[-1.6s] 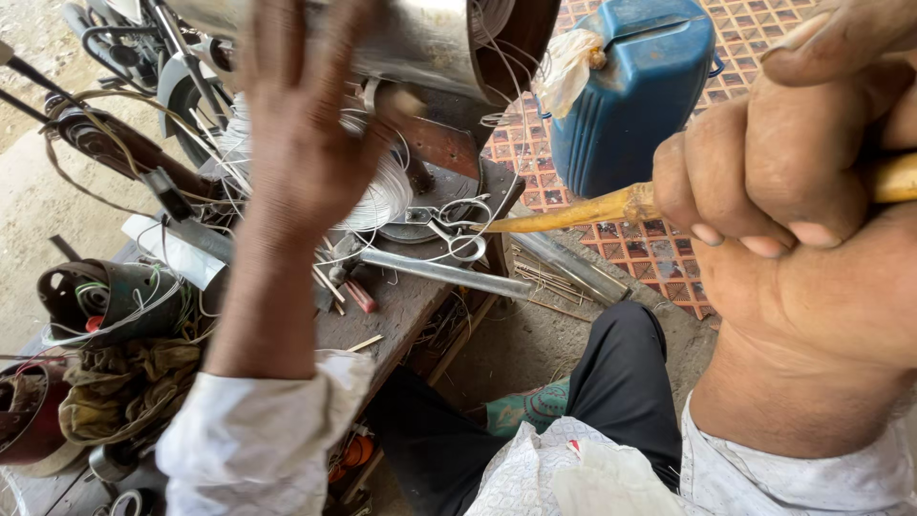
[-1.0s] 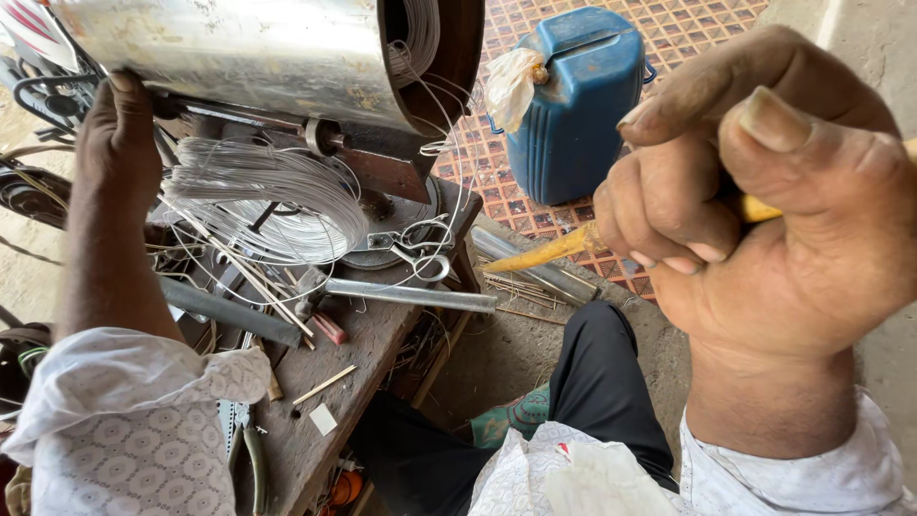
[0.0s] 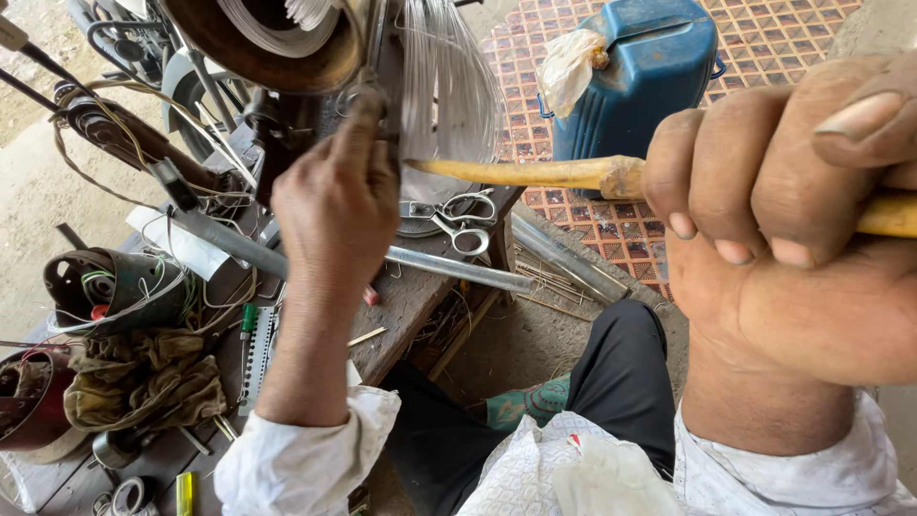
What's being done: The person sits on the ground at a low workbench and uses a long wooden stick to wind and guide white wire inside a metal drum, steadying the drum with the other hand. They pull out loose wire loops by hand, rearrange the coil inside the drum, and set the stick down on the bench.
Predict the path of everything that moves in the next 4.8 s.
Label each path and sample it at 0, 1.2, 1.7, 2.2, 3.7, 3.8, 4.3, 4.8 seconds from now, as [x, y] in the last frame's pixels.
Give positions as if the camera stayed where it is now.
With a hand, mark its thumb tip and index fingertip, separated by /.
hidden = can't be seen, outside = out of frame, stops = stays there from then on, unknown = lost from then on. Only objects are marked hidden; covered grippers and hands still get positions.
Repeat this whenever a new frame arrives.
long bamboo stick: [630, 178] outside [673, 18] outside [584, 11] [589, 32] outside [583, 46]
metal drum on swivel stand: [272, 36] outside outside [312, 17] [312, 11] [309, 13] [310, 5] [303, 9]
white wire windings: [284, 26] outside outside [302, 4] [299, 3] [296, 4] outside [291, 3]
left hand: [376, 138]/[363, 102] [352, 52]/outside [355, 103]/[311, 16] [377, 150]/[354, 80] [402, 133]/[371, 110] [403, 134]/[369, 113] [399, 104]/[364, 100] [396, 115]/[360, 103]
right hand: outside/[810, 157] outside/[851, 137] outside outside outside outside/[429, 23] outside outside/[412, 17]

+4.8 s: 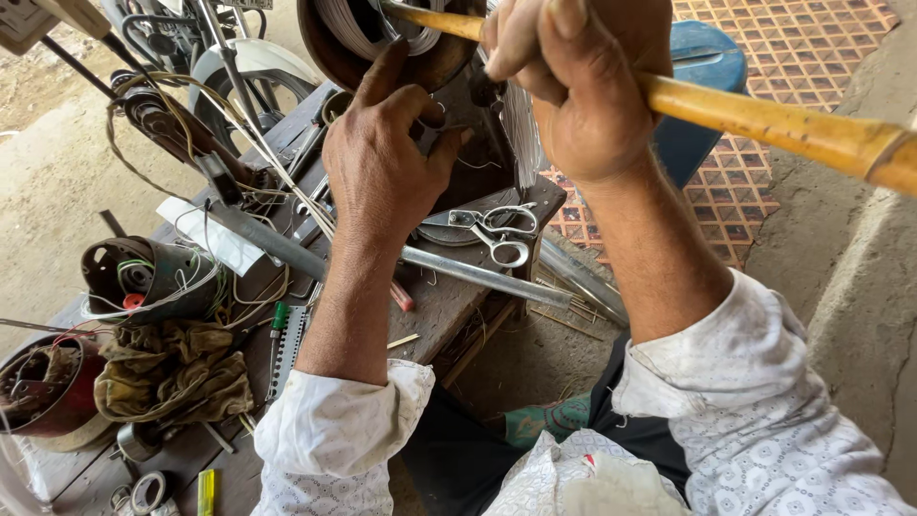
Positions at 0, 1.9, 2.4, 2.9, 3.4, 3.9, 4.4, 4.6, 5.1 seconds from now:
long bamboo stick: [688, 100] [668, 47] [680, 159] [718, 105] [699, 76] [715, 204] [724, 89] [709, 70] [716, 107]
metal drum on swivel stand: [387, 36] [396, 45] [393, 49] [403, 52] [390, 41] [386, 39] [384, 25] stops
white wire windings: [375, 29] [391, 32] [391, 32] [411, 41] [385, 30] [386, 26] [384, 17] stops
left hand: [459, 137]/[428, 124] [391, 90]/[287, 13] [387, 90]/[286, 15] [407, 86]/[382, 10] [412, 84]/[365, 6] [395, 64]/[356, 12] [396, 75]/[389, 44] [398, 82]/[390, 43] [412, 80]/[389, 52]
right hand: [574, 3]/[519, 59] outside/[488, 16] [559, 29]/[495, 90] [616, 14]/[571, 82] outside/[503, 30] [632, 67]/[542, 108] outside/[527, 44] outside/[498, 37] outside/[532, 26]

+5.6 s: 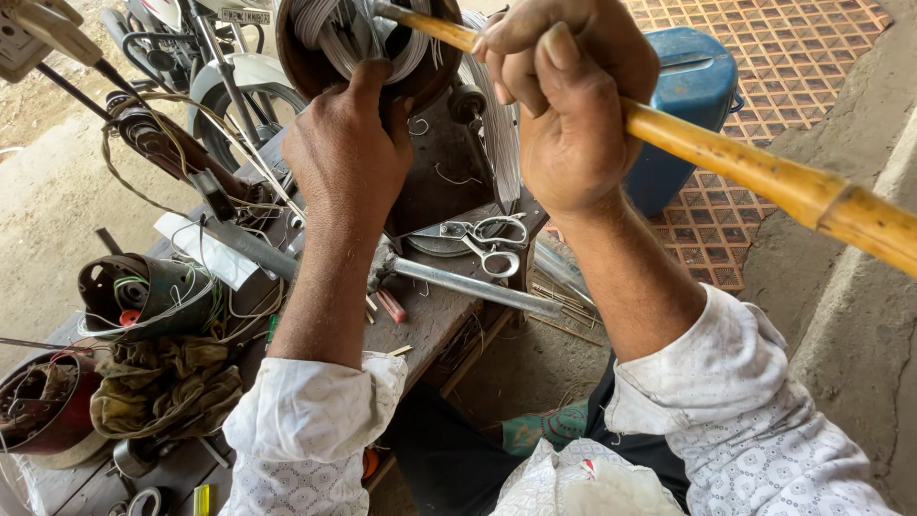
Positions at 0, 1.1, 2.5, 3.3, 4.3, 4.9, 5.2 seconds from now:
long bamboo stick: [681, 139] [653, 208] [641, 198] [601, 278] [620, 147] [584, 194] [667, 268]
metal drum on swivel stand: [370, 43] [377, 48] [382, 49] [388, 50] [369, 39] [364, 35] [379, 41]
left hand: [400, 100]/[381, 70] [405, 101]/[394, 71] [403, 105]/[386, 109] [409, 104]/[396, 78] [408, 108]/[394, 73] [402, 103]/[384, 77] [396, 85]/[373, 86]
right hand: [564, 39]/[505, 48] [494, 106]/[466, 126] [518, 69]/[474, 62] [474, 117]/[444, 115] outside/[413, 21] [393, 8]/[366, 15] [473, 97]/[444, 105]

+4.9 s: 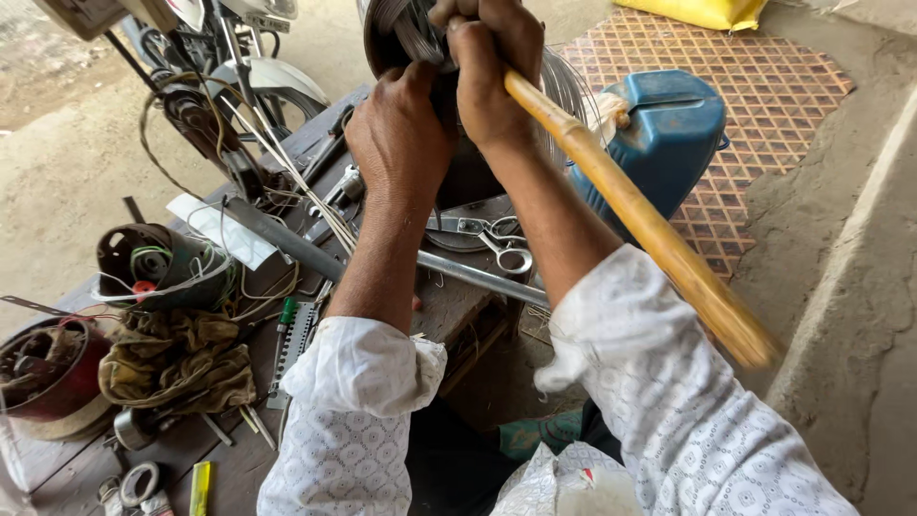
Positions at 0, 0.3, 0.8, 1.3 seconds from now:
long bamboo stick: [616, 189] [693, 254] [754, 198] [592, 162]
white wire windings: [413, 29] [431, 40] [422, 43] [424, 40]
left hand: [444, 103]/[431, 77] [439, 86]/[419, 85] [432, 90]/[412, 90] [403, 180]/[399, 167]
right hand: [463, 11]/[439, 14] [529, 92]/[504, 96] [600, 77]/[561, 86] [769, 9]/[686, 126]

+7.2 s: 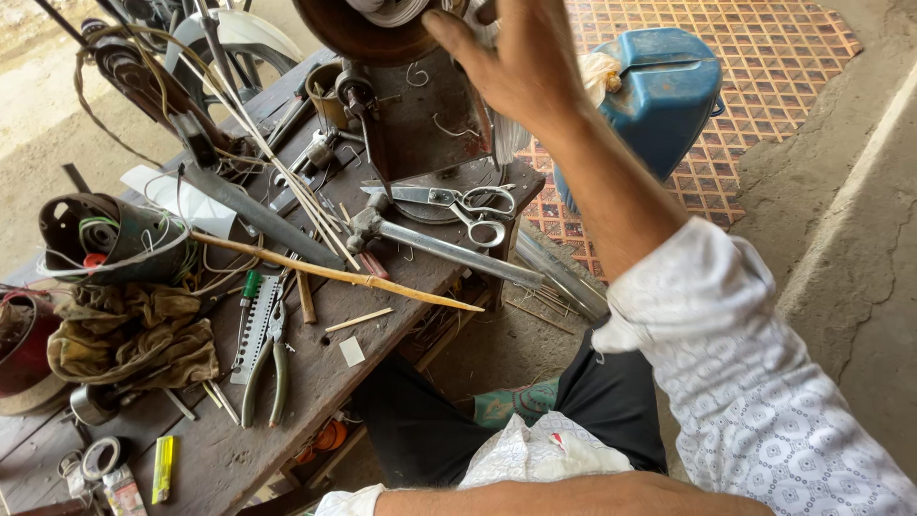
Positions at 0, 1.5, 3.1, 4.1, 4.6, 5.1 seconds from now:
metal drum on swivel stand: [380, 26] outside hidden [491, 56] [494, 55] [507, 42]
white wire windings: [390, 11] [390, 11] hidden outside outside [454, 41]
blue smartphone: hidden [198, 397] hidden hidden hidden [176, 407]
left hand: outside [241, 429]/[152, 438] unknown
right hand: [443, 26]/outside [498, 399]/[492, 378] [559, 373]/[557, 358] [561, 311]/[556, 295] [561, 215]/[560, 169] [489, 304]/[485, 280]

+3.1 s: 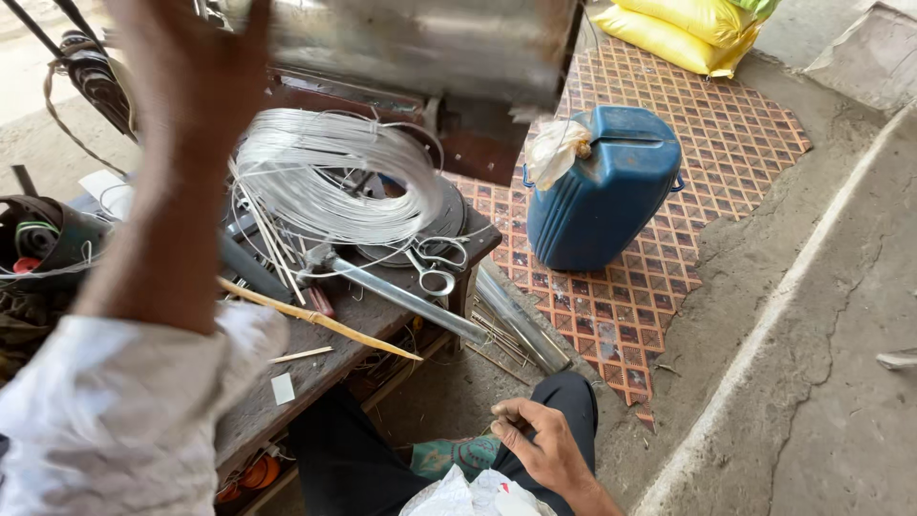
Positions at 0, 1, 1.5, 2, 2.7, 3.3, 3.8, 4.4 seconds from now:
long bamboo stick: [315, 318] [315, 318] [315, 318] [315, 318] [292, 324] [552, 305] [555, 253] [558, 186]
metal drum on swivel stand: hidden [447, 132] [452, 130] [445, 134] [339, 108] [339, 108] [359, 92] [405, 89]
white wire windings: hidden [431, 99] [477, 98] [379, 143] [349, 153] stops
right hand: [493, 426]/[494, 411] [497, 367]/[495, 350] [483, 285]/[486, 245] [428, 352]/[428, 328] [414, 390]/[427, 412] [532, 307]/[526, 276] unknown

